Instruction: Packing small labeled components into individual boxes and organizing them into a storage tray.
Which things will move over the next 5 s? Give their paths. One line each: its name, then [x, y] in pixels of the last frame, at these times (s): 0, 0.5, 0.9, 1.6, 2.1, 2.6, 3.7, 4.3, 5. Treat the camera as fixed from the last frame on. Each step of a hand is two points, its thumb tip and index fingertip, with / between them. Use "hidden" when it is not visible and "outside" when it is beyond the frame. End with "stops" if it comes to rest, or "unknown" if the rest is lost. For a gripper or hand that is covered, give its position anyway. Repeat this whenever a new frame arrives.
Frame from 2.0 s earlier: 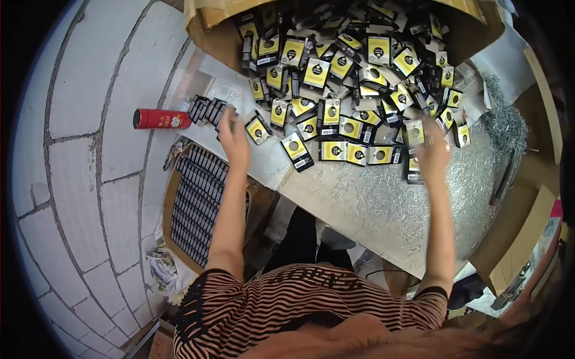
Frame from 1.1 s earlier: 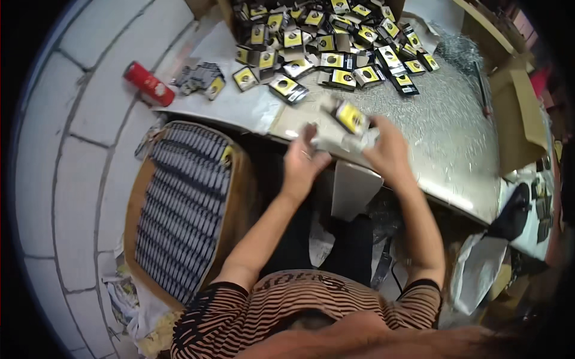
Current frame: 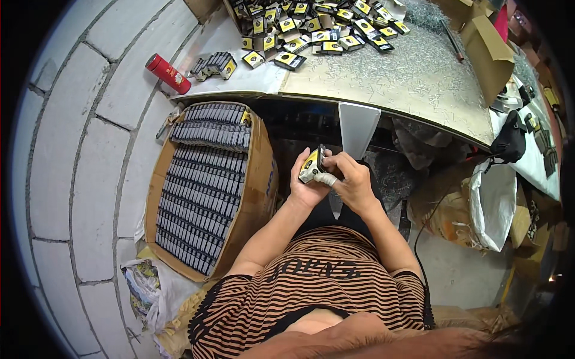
small yellow and black box: [312, 166] [305, 162] [312, 165] [347, 171] [351, 176] [354, 173] [342, 184] [335, 160] [332, 137]
left hand: [306, 149]/[324, 150] [295, 146]/[313, 150] [307, 150]/[325, 153] [351, 175]/[351, 170] [347, 178]/[354, 165] [351, 174]/[355, 163] [342, 184]/[344, 177] [338, 159]/[330, 136] [333, 123]/[328, 111]
right hand: [322, 174]/[328, 161] [315, 179]/[322, 168] [327, 179]/[331, 172] [379, 96]/[382, 84] [370, 125]/[361, 106] [375, 154]/[364, 141] [370, 161]/[364, 152] [342, 138]/[334, 133] [336, 117]/[330, 113]

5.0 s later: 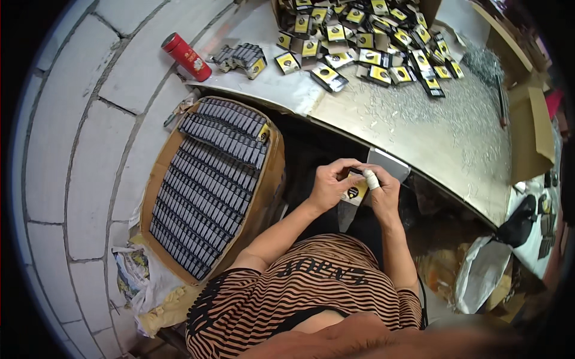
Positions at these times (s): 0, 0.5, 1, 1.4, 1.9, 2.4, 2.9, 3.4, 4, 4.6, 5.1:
small yellow and black box: [354, 190] [261, 71] stops
small yellow and black box: [287, 63] [300, 73] [314, 84] [348, 210] [358, 216] [353, 218] [351, 207] [353, 192] [281, 74] stops
small yellow and black box: [329, 77] [329, 77] [329, 77] [329, 77] [329, 77] [329, 77] [329, 77] [329, 77] [346, 86] [354, 211] [359, 215]
left hand: [360, 176]/[358, 160] [297, 64]/[284, 61] [323, 84]/[319, 76] [349, 214]/[354, 205] [353, 220]/[363, 206] [351, 219]/[355, 207] [358, 208]/[352, 178] [362, 182]/[356, 152] [339, 93]/[354, 79] [358, 211]/[361, 209] [354, 219]/[365, 202]
right hand: [365, 172]/[359, 164] [390, 131]/[393, 114] [411, 132]/[417, 118] [395, 144]/[399, 125] [405, 200]/[400, 185] [379, 205]/[376, 196] [363, 191]/[356, 185] [364, 173]/[357, 166] [395, 126]/[396, 110] [392, 141]/[402, 124] [392, 203]/[388, 189]

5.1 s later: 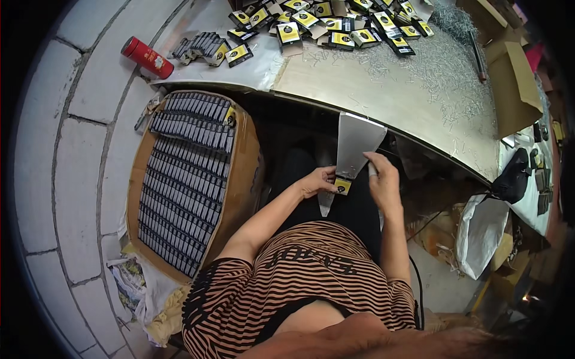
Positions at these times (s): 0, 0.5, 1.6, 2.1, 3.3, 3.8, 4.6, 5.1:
small yellow and black box: [238, 56] [238, 56] [238, 56] [253, 63] [230, 59] stops
small yellow and black box: [342, 186] [330, 183] [337, 164] [224, 55] stops
small yellow and black box: [288, 34] [288, 34] [288, 34] [288, 34] [321, 177] [341, 187] [337, 187] [339, 179]
left hand: [337, 190]/[347, 172] [333, 186]/[329, 163] [343, 151]/[335, 130] [260, 68]/[248, 47] [326, 176]/[328, 169] [336, 193]/[347, 175] [341, 194]/[334, 171] [343, 181]/[333, 147]
right hand: [373, 167]/[367, 153] [359, 165]/[346, 153] [348, 146]/[340, 138] [479, 147]/[476, 140] [369, 93]/[378, 75] [377, 162]/[364, 143] [351, 169]/[337, 145] [353, 157]/[347, 147]

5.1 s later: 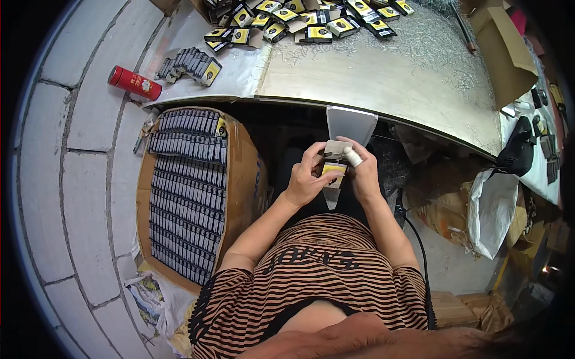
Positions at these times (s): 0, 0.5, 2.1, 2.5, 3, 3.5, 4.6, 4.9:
small yellow and black box: [333, 173] [325, 171] hidden [216, 73] stops
small yellow and black box: [240, 36] [240, 36] [241, 35] [292, 65] [336, 175] [341, 181] [326, 176] [327, 171]
left hand: [338, 174]/[322, 142] [332, 165]/[312, 131] [242, 39]/[245, 26] [291, 59]/[285, 49] [340, 178]/[342, 172] [334, 186]/[343, 166] [334, 177]/[321, 156] [333, 170]/[316, 147]
right hand: [345, 150]/[338, 140] [331, 156]/[327, 148] [463, 80]/[462, 73] [388, 75]/[391, 59] [351, 71]/[361, 54] [366, 156]/[356, 133] [337, 156]/[325, 144] [335, 153]/[330, 148]

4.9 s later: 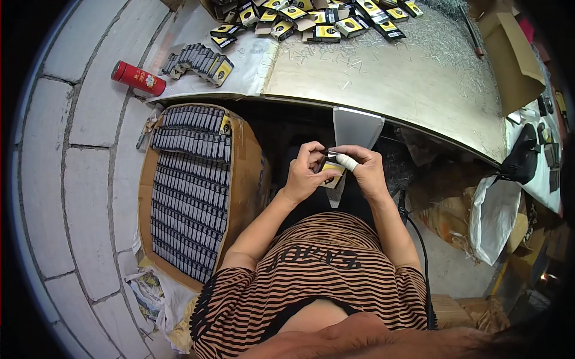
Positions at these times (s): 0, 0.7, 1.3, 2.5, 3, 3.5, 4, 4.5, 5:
small yellow and black box: [332, 173] [266, 100] [231, 72] stops
small yellow and black box: [327, 33] [327, 33] [318, 17] [345, 182] [338, 190] [339, 178] [332, 155] [246, 66] [236, 71]
left hand: [338, 173]/[321, 149] [270, 92]/[261, 81] [320, 31]/[321, 25] [342, 185]/[348, 171] [342, 195]/[334, 167] [345, 176]/[329, 140] [336, 145]/[326, 125] [256, 73]/[239, 54] [225, 41]/[228, 26]
right hand: [340, 156]/[335, 150] [339, 99]/[345, 82] [391, 75]/[397, 58] [375, 164]/[362, 145] [355, 166]/[337, 143] [345, 159]/[339, 154] [346, 141]/[340, 122] [454, 66]/[457, 61] [444, 95]/[436, 73]

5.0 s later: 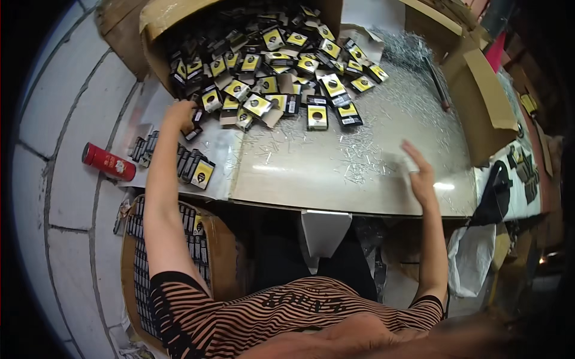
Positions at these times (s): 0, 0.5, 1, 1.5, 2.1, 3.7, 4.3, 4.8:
small yellow and black box: [191, 115] [288, 224] [317, 253] [321, 264] [308, 272] [296, 294] [303, 278] [205, 175]
left hand: [190, 125]/[193, 106] [289, 219]/[290, 207] [320, 260]/[322, 253] [318, 270]/[323, 253] [306, 265]/[310, 259] [300, 286]/[284, 269] [308, 264]/[297, 241] [207, 170]/[201, 153]
right hand: [412, 171]/[404, 149] [352, 166]/[353, 145] [330, 187]/[334, 166] [347, 255]/[334, 243] [337, 264]/[333, 256] [304, 283]/[298, 277] [311, 265]/[304, 255] [502, 224]/[496, 211]

